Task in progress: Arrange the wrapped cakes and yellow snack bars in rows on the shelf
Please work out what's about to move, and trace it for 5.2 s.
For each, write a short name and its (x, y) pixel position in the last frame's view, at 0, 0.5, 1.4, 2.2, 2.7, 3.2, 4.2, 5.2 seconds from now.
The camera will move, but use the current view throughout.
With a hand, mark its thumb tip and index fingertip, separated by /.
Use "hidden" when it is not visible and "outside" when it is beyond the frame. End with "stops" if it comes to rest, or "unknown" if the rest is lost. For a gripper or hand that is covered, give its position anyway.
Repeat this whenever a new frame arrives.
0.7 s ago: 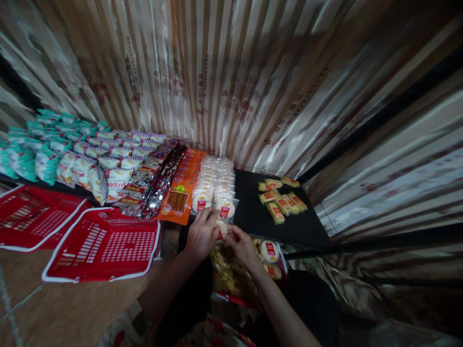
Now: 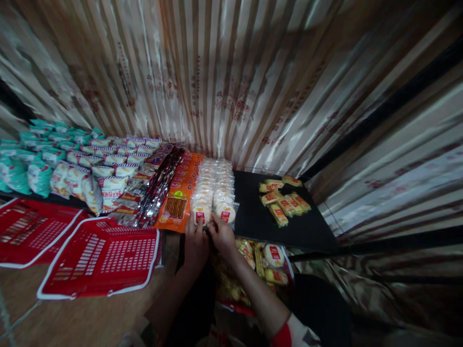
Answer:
wrapped round white cake with red label: (274, 255) (274, 255) (277, 264) (234, 260) (228, 234) (221, 225) (224, 221) (225, 218)
left hand: (204, 231)/(203, 218) (202, 234)/(206, 219) (210, 245)/(217, 236) (233, 262)/(230, 256) (222, 241)/(221, 235) (208, 232)/(207, 221) stops
right hand: (209, 225)/(206, 216) (259, 251)/(256, 246) (275, 269)/(272, 256) (250, 272)/(235, 259) (234, 234)/(236, 222) (227, 226)/(226, 219) (232, 221)/(234, 216) (225, 222)/(234, 208)

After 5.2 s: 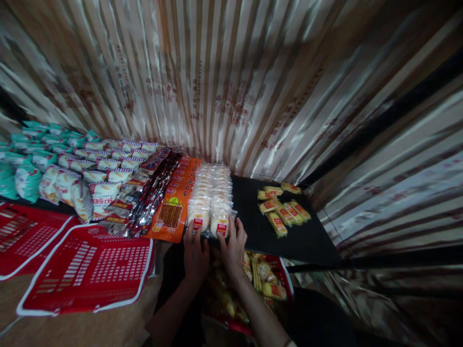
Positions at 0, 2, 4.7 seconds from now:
wrapped round white cake with red label: (221, 227) (224, 214) (224, 214)
left hand: (203, 239)/(202, 228) (222, 231)/(228, 227) (196, 192)/(200, 188)
right hand: (221, 231)/(230, 217) (222, 171)/(220, 168) (222, 162)/(218, 163)

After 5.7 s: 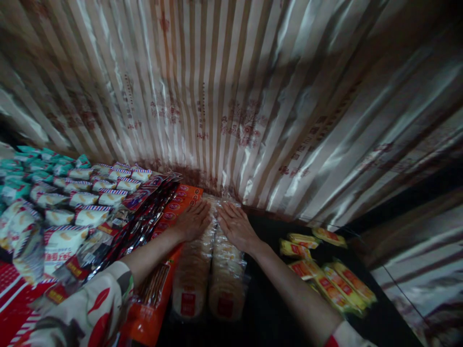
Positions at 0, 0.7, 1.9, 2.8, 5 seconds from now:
left hand: (209, 218)/(209, 207) (208, 229)/(208, 216) (207, 236)/(207, 219) (212, 227)/(210, 210) (204, 197)/(204, 200)
right hand: (219, 218)/(217, 208) (214, 233)/(215, 218) (214, 240)/(216, 222) (216, 223)/(218, 209) (220, 198)/(216, 201)

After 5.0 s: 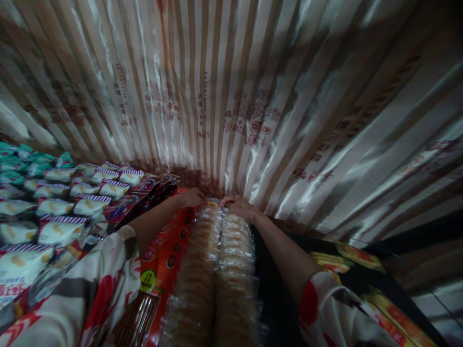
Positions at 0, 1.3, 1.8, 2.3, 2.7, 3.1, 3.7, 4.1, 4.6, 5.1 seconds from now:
left hand: (205, 204)/(205, 208) (210, 201)/(207, 205) (209, 203)/(207, 202) (202, 206)/(204, 206) (205, 211)/(203, 212) (204, 208)/(202, 210) (203, 209)/(203, 208) (201, 206)/(199, 210) (202, 215)/(197, 217) (199, 213)/(198, 217)
right hand: (224, 205)/(219, 209) (221, 204)/(218, 204) (217, 212)/(217, 215) unknown

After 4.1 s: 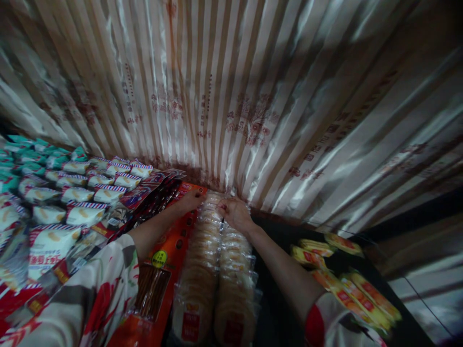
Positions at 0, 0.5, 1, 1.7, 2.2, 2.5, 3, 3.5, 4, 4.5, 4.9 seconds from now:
left hand: (206, 198)/(203, 201) (207, 206)/(202, 208) (204, 204)/(203, 207) (204, 205)/(204, 207) (203, 205)/(201, 208) (202, 210)/(202, 211) (202, 208)/(202, 210) (201, 209)/(202, 210) (202, 207)/(199, 217) (204, 221)/(202, 221) (205, 219)/(199, 218)
right hand: (219, 208)/(219, 212) (220, 206)/(220, 210) (220, 204)/(219, 204) (218, 215)/(218, 219) (221, 213)/(220, 216) (221, 212)/(220, 216) (222, 212)/(220, 211) (217, 224)/(219, 225) (221, 221)/(220, 227) (220, 221)/(221, 222) (224, 222)/(221, 219)

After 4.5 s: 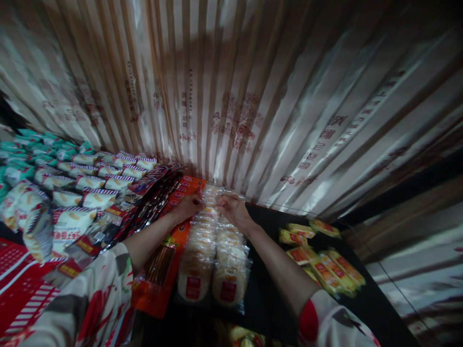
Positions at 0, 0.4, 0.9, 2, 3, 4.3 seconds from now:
right hand: (219, 207)/(219, 208) (221, 208)/(219, 206) (222, 208)/(220, 206) (218, 212)/(217, 212) (213, 220)/(216, 221) (217, 218)/(217, 220)

